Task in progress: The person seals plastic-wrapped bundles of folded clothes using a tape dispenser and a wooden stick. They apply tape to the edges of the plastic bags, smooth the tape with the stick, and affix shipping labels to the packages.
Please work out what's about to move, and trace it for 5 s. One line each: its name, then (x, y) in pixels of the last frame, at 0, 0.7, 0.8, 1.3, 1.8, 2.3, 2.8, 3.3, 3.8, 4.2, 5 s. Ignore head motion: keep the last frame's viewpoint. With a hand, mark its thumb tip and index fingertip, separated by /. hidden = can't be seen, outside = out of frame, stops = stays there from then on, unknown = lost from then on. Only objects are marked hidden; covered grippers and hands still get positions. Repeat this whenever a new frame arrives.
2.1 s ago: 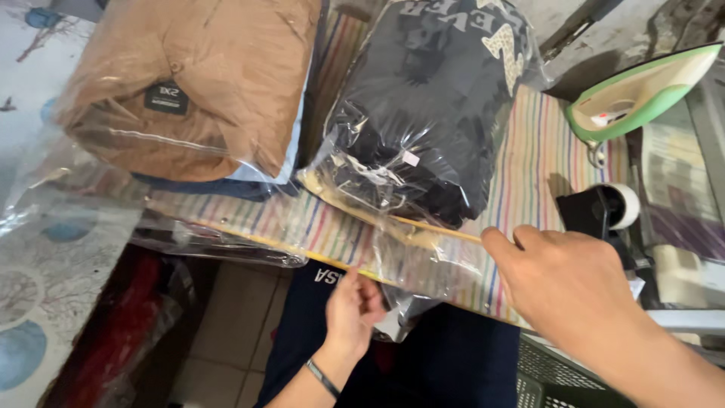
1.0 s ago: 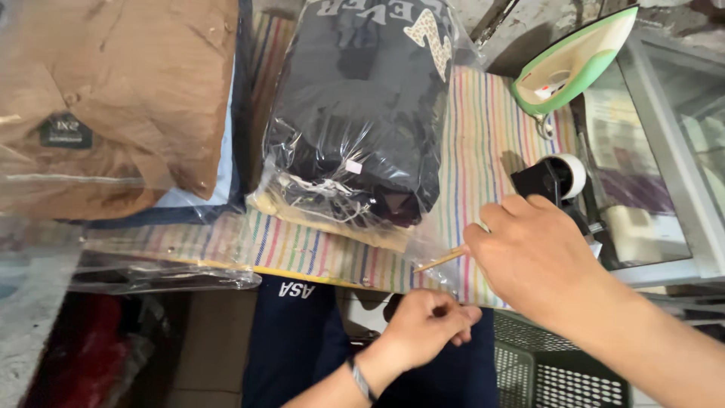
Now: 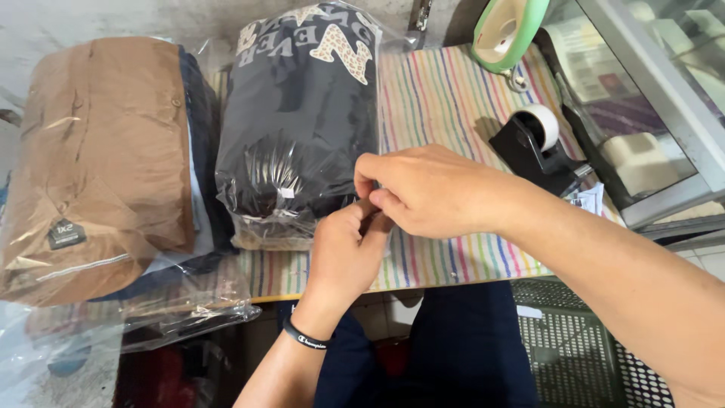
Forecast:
plastic-wrapped clothes bundle with black lettered shirt: (300, 125) (302, 124) (305, 124) (298, 119) (285, 125) (291, 122) (289, 128) (273, 134) (269, 133) (277, 135) (292, 131)
split wooden stick: (372, 202) (369, 178) (369, 175) (368, 159) (368, 164) (372, 159) (368, 157) (358, 159) (357, 159) (364, 160) (363, 165)
left hand: (385, 214)/(389, 217) (369, 192)/(375, 180) (368, 188)/(379, 179) (382, 169)/(363, 162) (382, 175)/(365, 168) (387, 169)/(367, 163) (379, 169)/(358, 165) (370, 171)/(351, 162) (366, 168)/(350, 164) (376, 173)/(357, 166) (376, 176)/(359, 172)
right hand: (370, 201)/(367, 193) (366, 174)/(354, 149) (372, 167)/(364, 143) (548, 206)/(596, 163) (554, 151)/(546, 184) (574, 206)/(601, 213) (366, 268)/(381, 252) (363, 268)/(370, 254) (362, 244)/(369, 232) (403, 265)/(412, 254) (376, 187)/(386, 179)

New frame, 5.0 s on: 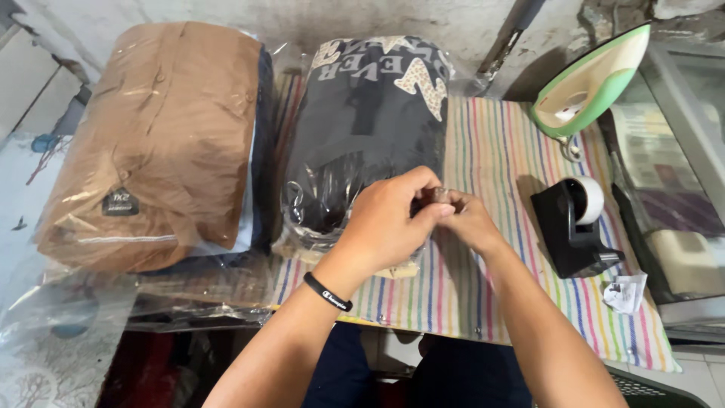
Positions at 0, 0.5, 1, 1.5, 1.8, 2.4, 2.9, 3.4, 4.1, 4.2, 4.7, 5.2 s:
plastic-wrapped clothes bundle with black lettered shirt: (365, 145) (366, 141) (383, 144) (387, 137) (375, 139) (368, 135) (372, 141) (390, 161) (430, 172) (425, 175) (430, 179) (449, 176)
split wooden stick: (439, 196) (438, 193) (453, 196) (451, 189) (441, 188) (441, 194) (437, 203) (514, 60) (540, 259) (561, 282) (556, 335) (586, 209)
left hand: (450, 210)/(433, 201) (448, 207)/(433, 191) (464, 212)/(451, 202) (461, 205)/(449, 193) (452, 201)/(438, 191) (447, 207)/(435, 195) (425, 217)/(408, 175) (420, 307)/(365, 252) (394, 331)/(395, 328) (423, 357)/(419, 356) (456, 333)/(471, 354) (433, 143)/(399, 103)
right hand: (425, 215)/(434, 209) (391, 301)/(373, 279) (611, 237)/(622, 240) (630, 273)/(623, 283) (565, 281)/(575, 275) (417, 257)/(444, 238) (442, 228)/(438, 201) (628, 125)/(635, 119) (578, 259)/(584, 249) (590, 285)/(604, 273) (589, 347)/(604, 333) (556, 212)/(534, 214)

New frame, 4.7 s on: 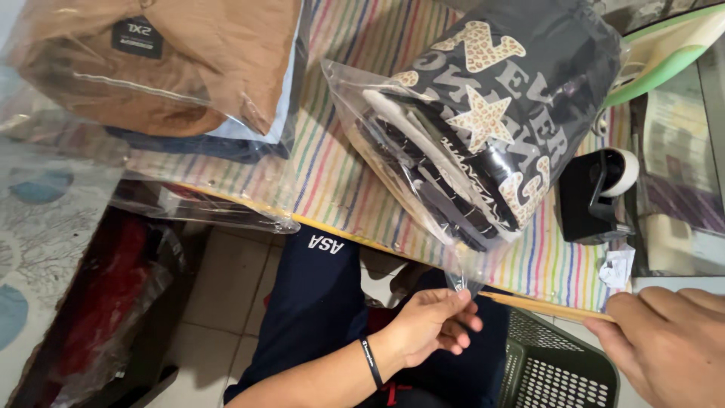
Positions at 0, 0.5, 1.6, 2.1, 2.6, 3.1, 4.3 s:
plastic-wrapped clothes bundle with black lettered shirt: (481, 125) (508, 126) (486, 105) (471, 114) (478, 125) (528, 132) (563, 115)
split wooden stick: (566, 313) (635, 198) (612, 107) (603, 106) (589, 133) hidden (537, 264)
left hand: (464, 290)/(471, 312) (528, 74)/(491, 16) (419, 95)/(407, 44) (447, 71)/(413, 6) (393, 67)/(409, 69) (538, 216)/(569, 122) (513, 276)/(521, 268)
right hand: (597, 330)/(619, 321) (602, 194)/(574, 191) (539, 145)/(517, 142) (569, 135)/(543, 122) (541, 166)/(532, 157) (597, 183)/(565, 182) (576, 291)/(573, 268)

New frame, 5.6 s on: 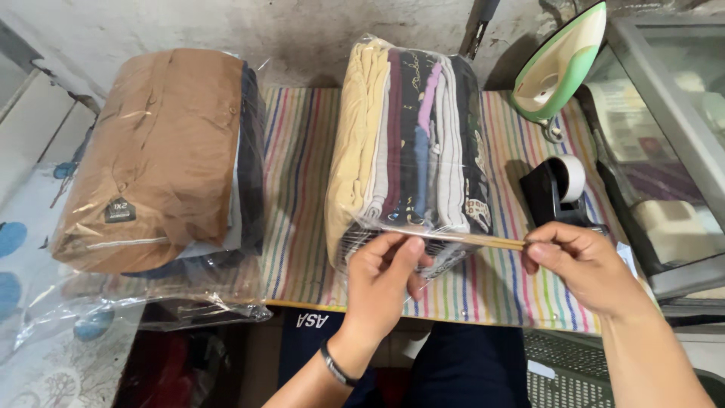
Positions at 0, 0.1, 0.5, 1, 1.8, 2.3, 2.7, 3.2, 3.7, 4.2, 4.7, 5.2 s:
plastic-wrapped clothes bundle with black lettered shirt: (408, 159) (413, 157) (416, 154) (419, 143) (420, 150) (421, 151) (418, 148) (418, 148) (418, 148) (408, 150) (394, 154) (414, 165)
split wooden stick: (464, 238) (466, 237) (485, 231) (504, 206) (508, 212) (507, 210) (501, 209) (501, 209) (501, 209) (498, 213) (490, 219) (628, 138)
left hand: (418, 247)/(425, 248) (425, 253)/(426, 243) (447, 235)/(475, 190) (458, 222)/(476, 177) (463, 226)/(483, 181) (472, 225)/(500, 184) (460, 342)/(470, 279) (477, 384)/(486, 324) (477, 282)/(478, 219) (431, 219)/(414, 180) (428, 200)/(406, 167) (321, 214)/(353, 217)
right hand: (534, 250)/(525, 252) (528, 252)/(528, 242) (553, 243)/(558, 224) (596, 205)/(573, 225) (567, 257)/(555, 268) (467, 251)/(473, 270) (586, 219)/(605, 221) (635, 226)/(619, 232) (581, 254)/(580, 270) (440, 222)/(429, 243) (563, 206)/(563, 211) (561, 186)/(548, 178)

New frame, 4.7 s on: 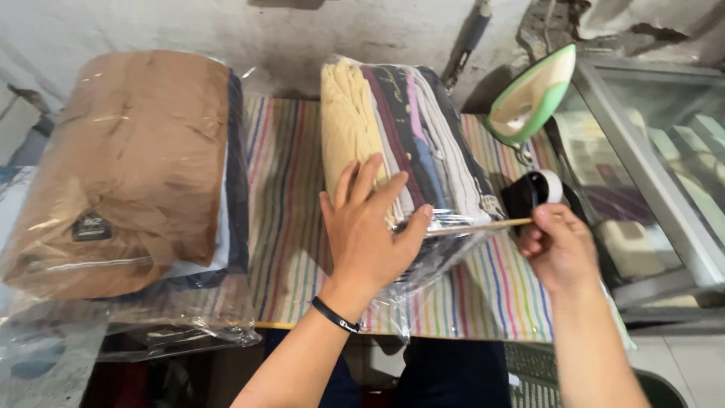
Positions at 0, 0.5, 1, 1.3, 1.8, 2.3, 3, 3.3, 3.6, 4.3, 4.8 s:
plastic-wrapped clothes bundle with black lettered shirt: (402, 164) (404, 173) (374, 156) (391, 163) (382, 147) (362, 164) (351, 159) (355, 161) (350, 157) (399, 144) (408, 128)
split wooden stick: (476, 228) (607, 155) (469, 139) (512, 158) (499, 187) (535, 283) (409, 251) (402, 239) (411, 228) (454, 218) (470, 209)
left hand: (431, 211)/(407, 177) (308, 222)/(340, 224) (335, 181)/(307, 137) (421, 282)/(379, 179) (414, 231)/(417, 200) (386, 266)/(389, 260) (376, 267)/(381, 258) (365, 241)/(375, 241) (357, 230)/(369, 238) (413, 229)/(429, 187) (426, 222)/(440, 179)
right hand: (545, 216)/(545, 221) (547, 198)/(534, 189) (460, 210)/(446, 206) (501, 207)/(486, 207) (517, 236)/(510, 219) (571, 301)/(578, 305) (446, 263)/(441, 244) (444, 243)/(448, 232) (457, 232)/(463, 222) (536, 201)/(531, 209) (584, 217)/(572, 227)

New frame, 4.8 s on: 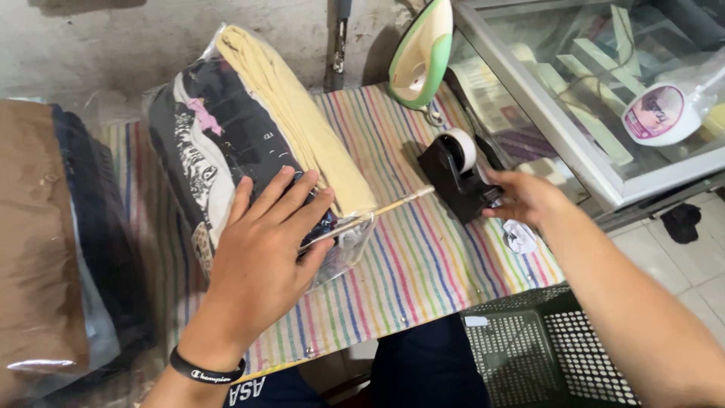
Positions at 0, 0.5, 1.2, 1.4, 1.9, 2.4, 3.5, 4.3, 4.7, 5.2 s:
plastic-wrapped clothes bundle with black lettered shirt: (261, 159) (268, 158) (251, 173) (252, 165) (265, 163) (262, 168) (257, 180) (259, 176) (276, 166) (282, 161)
split wooden stick: (368, 215) (375, 203) (391, 173) (379, 185) (383, 201) (386, 197) (396, 187) (444, 224) (399, 270) (399, 270)
left hand: (327, 243)/(328, 195) (338, 235)/(336, 187) (348, 223)/(359, 169) (339, 233)/(331, 180) (324, 253)/(320, 200) (325, 254)/(320, 199) (315, 223)/(285, 191) (311, 210)/(260, 172) (218, 250)/(241, 223) (268, 232)/(233, 190)
right hand: (498, 170)/(492, 180) (509, 205)/(527, 215) (360, 219)/(376, 233) (433, 211)/(457, 197) (469, 181)/(470, 196) (485, 215)/(497, 225) (415, 189)/(408, 191) (466, 224)/(466, 219) (401, 242)/(427, 179) (349, 277)/(354, 258)

